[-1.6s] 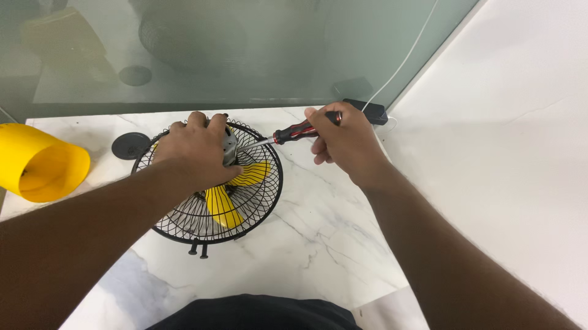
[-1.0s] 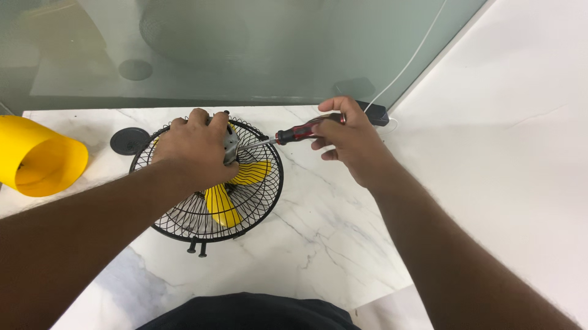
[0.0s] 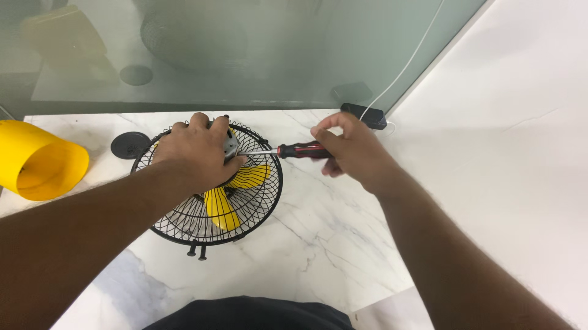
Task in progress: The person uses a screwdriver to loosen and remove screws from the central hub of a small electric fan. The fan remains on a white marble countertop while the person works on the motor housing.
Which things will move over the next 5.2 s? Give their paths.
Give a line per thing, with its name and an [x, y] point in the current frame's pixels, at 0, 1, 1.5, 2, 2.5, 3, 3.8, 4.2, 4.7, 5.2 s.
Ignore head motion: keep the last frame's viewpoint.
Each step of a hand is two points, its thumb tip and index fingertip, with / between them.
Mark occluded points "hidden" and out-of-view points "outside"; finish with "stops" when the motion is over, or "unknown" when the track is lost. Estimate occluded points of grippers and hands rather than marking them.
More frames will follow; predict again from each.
red and black screwdriver: [291, 150] [290, 151] [291, 154] [293, 153] [290, 150] [291, 151] [293, 156] stops
right hand: [314, 132]/[322, 134] [318, 137]/[328, 168] [319, 137]/[322, 168] [318, 135]/[322, 168] [314, 139]/[323, 160] [309, 149]/[320, 156] [311, 140]/[313, 156] [322, 131]/[312, 155] [317, 142]/[312, 153] [322, 143]/[314, 155]

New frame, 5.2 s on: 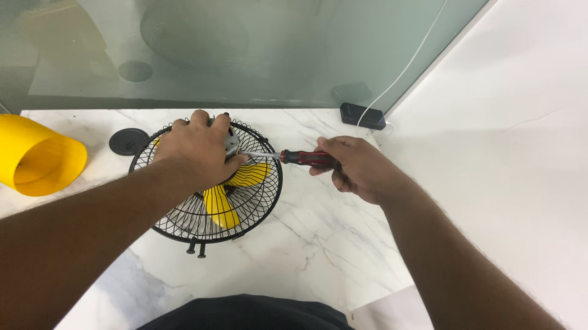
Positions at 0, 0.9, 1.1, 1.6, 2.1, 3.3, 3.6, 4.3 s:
red and black screwdriver: [294, 158] [294, 147] [293, 145] [293, 144] [293, 151] [293, 164] [293, 169] [292, 169]
right hand: [322, 140]/[315, 153] [319, 134]/[314, 146] [322, 139]/[325, 129] [316, 136]/[322, 126] [320, 135]/[319, 139] [312, 170]/[311, 160] [318, 162]/[310, 179] [321, 162]/[312, 186]

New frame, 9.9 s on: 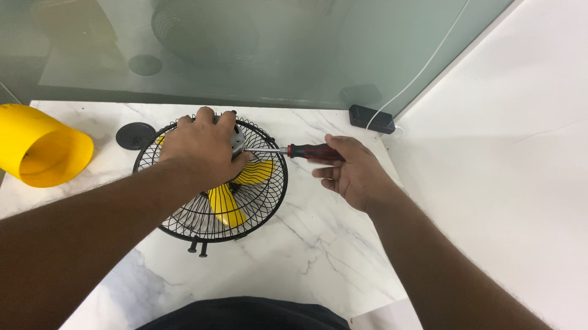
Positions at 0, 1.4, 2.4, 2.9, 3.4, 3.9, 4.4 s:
left hand: [249, 161]/[222, 127] [249, 160]/[222, 124] [247, 150]/[224, 122] [245, 161]/[226, 121] [242, 174]/[233, 120] [237, 180]/[234, 117] [219, 183]/[237, 118]
right hand: [331, 140]/[328, 144] [329, 146]/[326, 139] [328, 148]/[328, 143] [324, 151]/[327, 143] [339, 145]/[346, 136] [320, 144]/[327, 133] [307, 133]/[326, 122]

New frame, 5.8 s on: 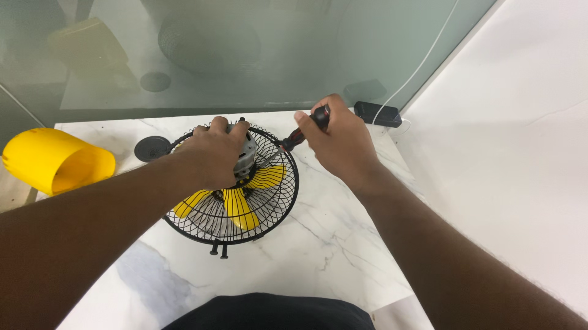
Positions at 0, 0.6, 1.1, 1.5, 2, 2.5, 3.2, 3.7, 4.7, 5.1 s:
red and black screwdriver: [293, 139] [293, 142] [293, 138] [292, 139] [293, 150] [307, 152] [314, 155] [310, 162] [307, 145] [308, 146]
left hand: [229, 186]/[243, 127] [229, 185]/[242, 126] [248, 179]/[244, 119] [250, 175]/[241, 120] [248, 173]/[240, 123] [245, 173]/[239, 122] [243, 173]/[239, 123] [244, 173]/[242, 121] [286, 137]/[296, 139] [288, 135]/[295, 141]
right hand: [303, 121]/[318, 123] [304, 122]/[318, 114] [307, 131]/[314, 109] [297, 128]/[316, 116] [301, 138]/[318, 133] [340, 141]/[340, 146] [353, 148]/[347, 151] [347, 160]/[339, 160] [333, 139]/[333, 160] [332, 139]/[329, 166]

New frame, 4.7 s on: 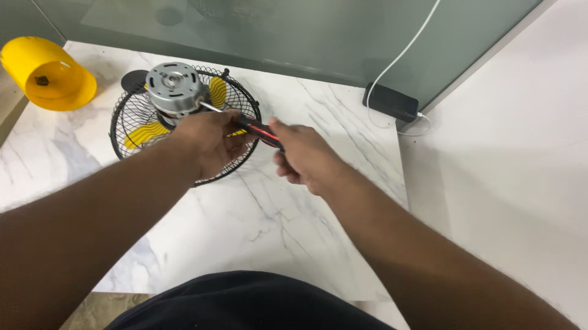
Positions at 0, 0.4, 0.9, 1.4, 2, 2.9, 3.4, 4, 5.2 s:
red and black screwdriver: [247, 124] [248, 125] [238, 122] [229, 129] [234, 132] [237, 133] [237, 131] [233, 132] [216, 135]
left hand: [228, 112]/[239, 116] [231, 111]/[238, 118] [216, 107]/[224, 114] [205, 113]/[210, 122] [220, 118]/[226, 129] [222, 121]/[232, 127] [221, 122]/[229, 127] [225, 116]/[227, 128] [200, 121]/[207, 127]
right hand: [272, 120]/[274, 144] [270, 119]/[270, 151] [259, 122]/[265, 147] [251, 146]/[255, 131] [248, 148]/[250, 139] [263, 123]/[255, 145] [259, 142]/[257, 144] [244, 142]/[252, 143] [243, 133]/[243, 156]

